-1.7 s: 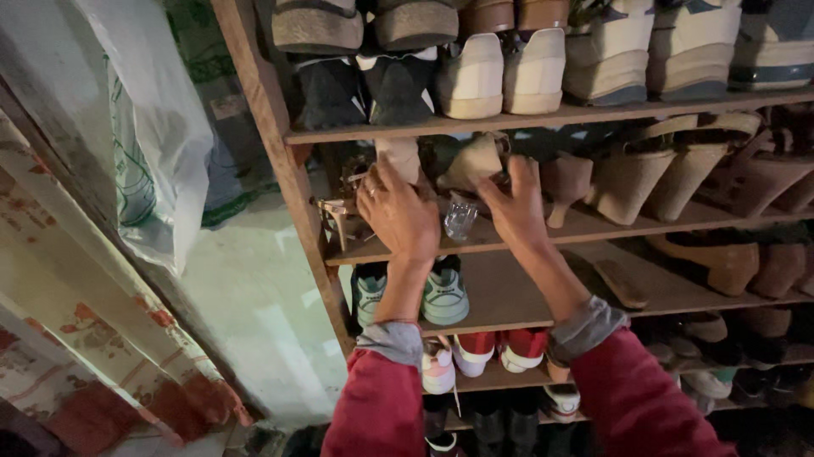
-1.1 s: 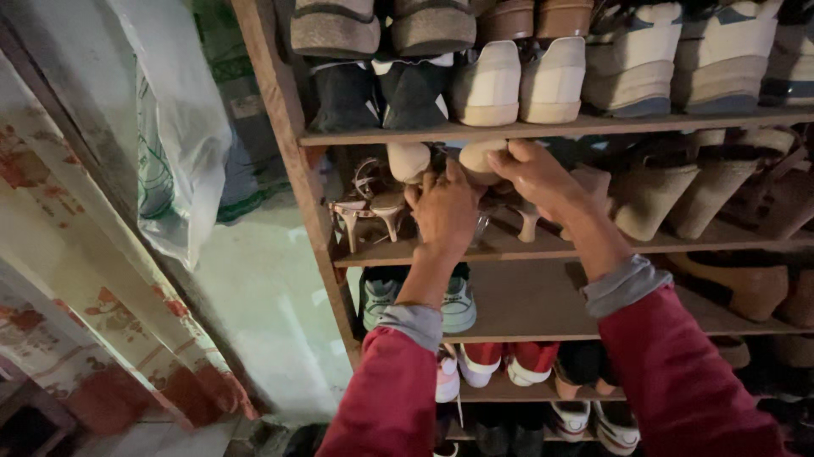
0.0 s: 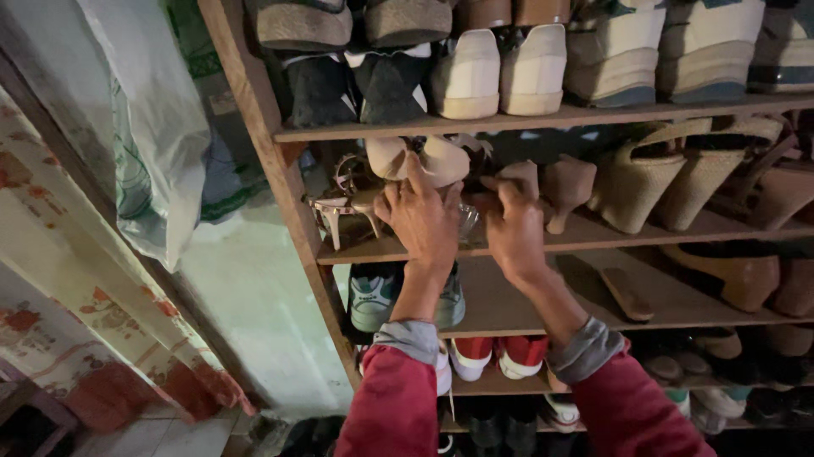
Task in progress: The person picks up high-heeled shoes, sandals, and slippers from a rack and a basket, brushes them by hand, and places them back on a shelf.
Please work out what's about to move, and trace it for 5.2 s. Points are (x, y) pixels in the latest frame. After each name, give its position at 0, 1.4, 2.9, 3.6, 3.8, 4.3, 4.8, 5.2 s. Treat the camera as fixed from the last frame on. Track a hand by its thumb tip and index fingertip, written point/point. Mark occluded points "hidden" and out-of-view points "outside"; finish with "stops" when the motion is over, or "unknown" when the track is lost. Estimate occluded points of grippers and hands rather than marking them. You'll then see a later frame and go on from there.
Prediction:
wooden shoe brush with black bristles: (626, 293) hidden outside outside outside outside outside outside
left hand: (457, 187)/(407, 153) (676, 329)/(669, 322) outside outside outside outside outside outside
right hand: (486, 201)/(488, 180) (644, 341)/(659, 326) outside outside outside outside outside outside

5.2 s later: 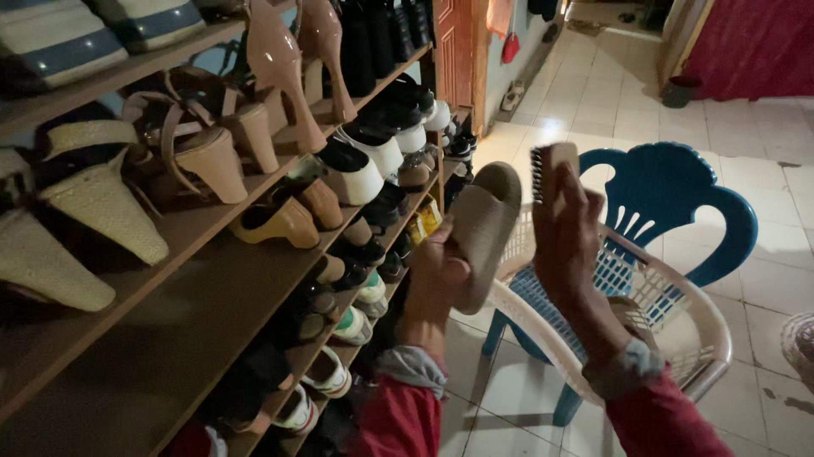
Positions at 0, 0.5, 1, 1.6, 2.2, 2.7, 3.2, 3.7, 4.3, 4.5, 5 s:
wooden shoe brush with black bristles: (553, 178) (546, 305) (507, 291) (574, 245) (575, 265) (518, 236) (580, 194) (518, 281) (515, 276) (515, 268) (526, 270)
beige slide slipper: (481, 235) (456, 245) (430, 253) (463, 259) (476, 242) (468, 230) (502, 260) (494, 252) (509, 264) (543, 271) (542, 262)
left hand: (444, 218)/(461, 210) (460, 238)/(460, 227) (456, 256)/(449, 252) (476, 280)/(481, 263) (501, 265)/(499, 243) (504, 277)/(515, 259) (500, 306)/(504, 305) (490, 295)/(487, 297) (486, 311)/(479, 314) (490, 304)/(487, 303) (501, 292)/(499, 294)
right hand: (553, 221)/(548, 185) (546, 324)/(552, 310) (524, 295)/(507, 272) (570, 269)/(568, 230) (575, 291)/(576, 260) (517, 262)/(516, 240) (567, 205)/(563, 185) (533, 306)/(511, 286) (518, 304)/(505, 289) (515, 300)/(502, 278) (532, 303)/(517, 283)

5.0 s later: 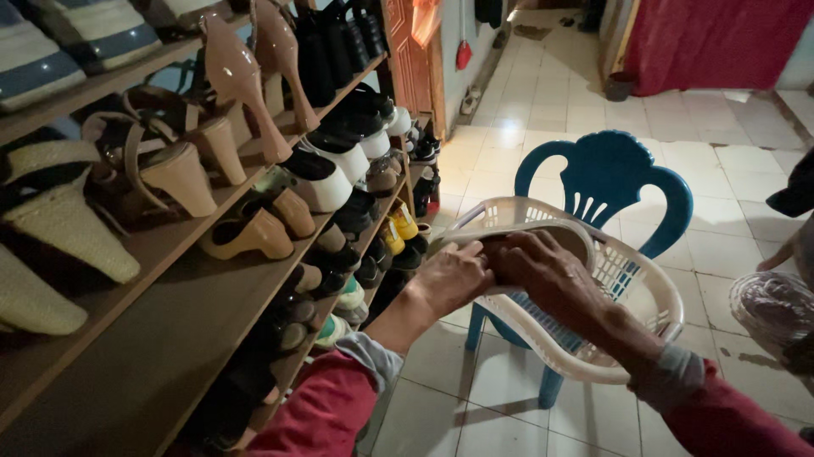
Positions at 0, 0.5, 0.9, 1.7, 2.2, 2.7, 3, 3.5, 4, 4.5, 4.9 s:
wooden shoe brush with black bristles: (501, 254) (496, 250) (483, 260) (476, 251) (505, 237) (480, 268) (478, 275) (513, 270) (531, 233) (550, 184) (505, 293)
beige slide slipper: (515, 246) (515, 242) (453, 246) (482, 242) (469, 266) (473, 263) (471, 270) (449, 283) (437, 287) (454, 248) (408, 205)
left hand: (480, 279)/(478, 281) (470, 274)/(472, 275) (463, 280)/(459, 278) (461, 282)/(462, 279) (448, 294)/(451, 290) (459, 299)/(457, 296) (456, 308)/(456, 306) (426, 309)/(427, 304) (419, 312)/(421, 308) (435, 295)/(443, 287) (430, 251)/(421, 230)
right hand: (510, 285)/(494, 267) (502, 277)/(473, 267) (488, 288)/(468, 279) (501, 272)/(474, 257) (525, 275)/(512, 242) (518, 284)/(481, 268) (487, 295)/(457, 296) (525, 275)/(513, 271) (555, 261)/(535, 236) (543, 229)/(549, 197) (516, 319)/(493, 298)

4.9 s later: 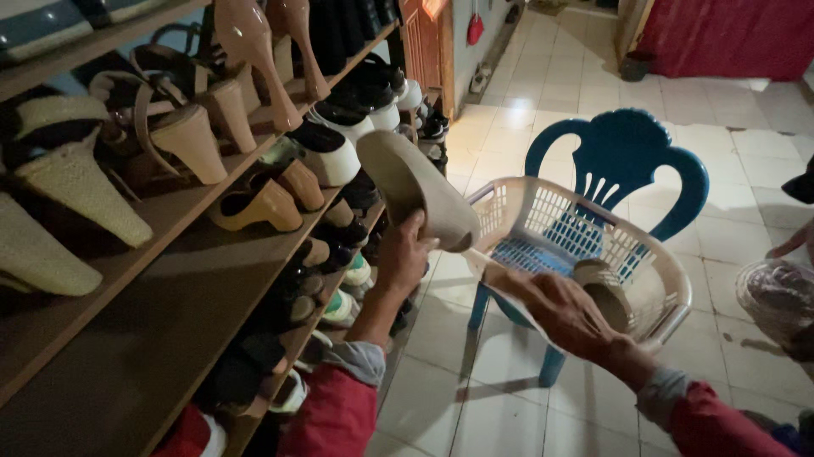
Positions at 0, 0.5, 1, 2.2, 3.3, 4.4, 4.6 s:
wooden shoe brush with black bristles: (511, 282) (527, 282) (515, 306) (551, 268) (531, 243) (464, 204) (448, 268)
beige slide slipper: (416, 190) (431, 215) (459, 205) (454, 231) (423, 242) (412, 256) (414, 234)
left hand: (437, 238)/(428, 216) (430, 215)/(428, 212) (422, 214)/(426, 209) (432, 232)/(442, 230) (400, 253)/(404, 243) (418, 252)/(427, 257) (389, 243)/(404, 234)
right hand: (522, 308)/(499, 286) (525, 277)/(519, 250) (516, 324)/(503, 295) (566, 258)/(554, 260) (527, 263)/(535, 228) (471, 244)/(462, 216) (459, 294)/(444, 275)

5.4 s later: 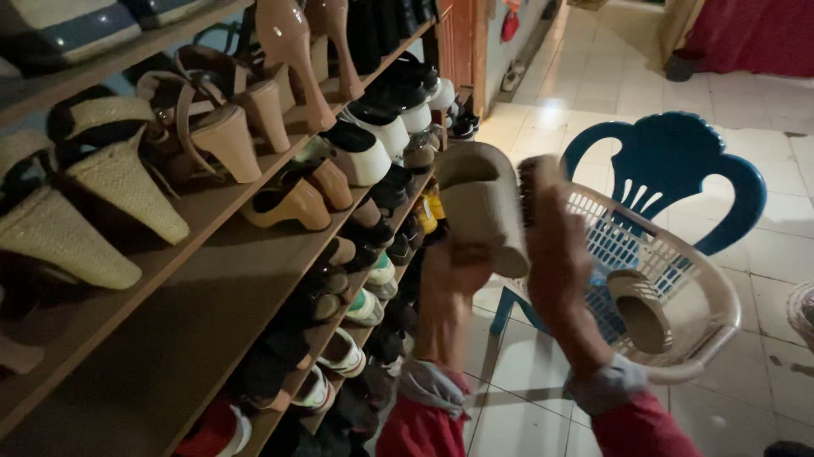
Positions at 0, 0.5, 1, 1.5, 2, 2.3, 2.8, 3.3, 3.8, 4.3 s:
wooden shoe brush with black bristles: (537, 190) (590, 253) (570, 158) (481, 259) (547, 227) (496, 212) (527, 245) (500, 236) (475, 266) (419, 285)
beige slide slipper: (482, 208) (452, 224) (477, 257) (454, 267) (407, 288) (435, 265) (443, 267) (442, 206) (357, 223) (209, 305)
left hand: (455, 233)/(468, 219) (449, 212)/(446, 205) (470, 299)/(474, 294) (469, 305)/(466, 307) (441, 325)/(439, 321) (445, 308)/(456, 287) (446, 319)/(443, 314) (479, 246)/(473, 251) (327, 235)/(334, 227) (151, 278)/(155, 265)
right hand: (539, 228)/(551, 195) (589, 270)/(591, 255) (558, 193)/(549, 162) (517, 251)/(518, 243) (508, 240)/(486, 221) (501, 226)/(497, 213) (534, 236)/(525, 247) (500, 257)/(494, 245) (482, 255)/(474, 247) (423, 275)/(406, 262)

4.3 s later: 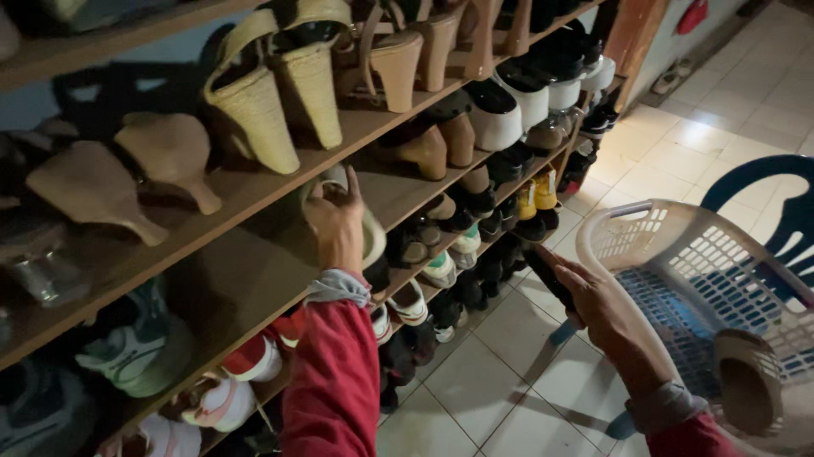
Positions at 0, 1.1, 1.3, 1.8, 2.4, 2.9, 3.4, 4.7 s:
wooden shoe brush with black bristles: (549, 278) outside outside outside outside outside outside outside
beige slide slipper: (347, 226) hidden hidden hidden hidden hidden hidden (351, 202)
beige slide slipper: (747, 382) (747, 382) (747, 382) (744, 413) outside outside (786, 249) (813, 222)
left hand: (316, 187)/(321, 177) (760, 377)/(754, 378) (724, 381)/(718, 385) (700, 435)/(691, 399) outside/(812, 340) outside (755, 325)/(770, 326) (736, 231)/(746, 209)
right hand: (561, 269)/(542, 252) outside outside outside outside outside outside outside

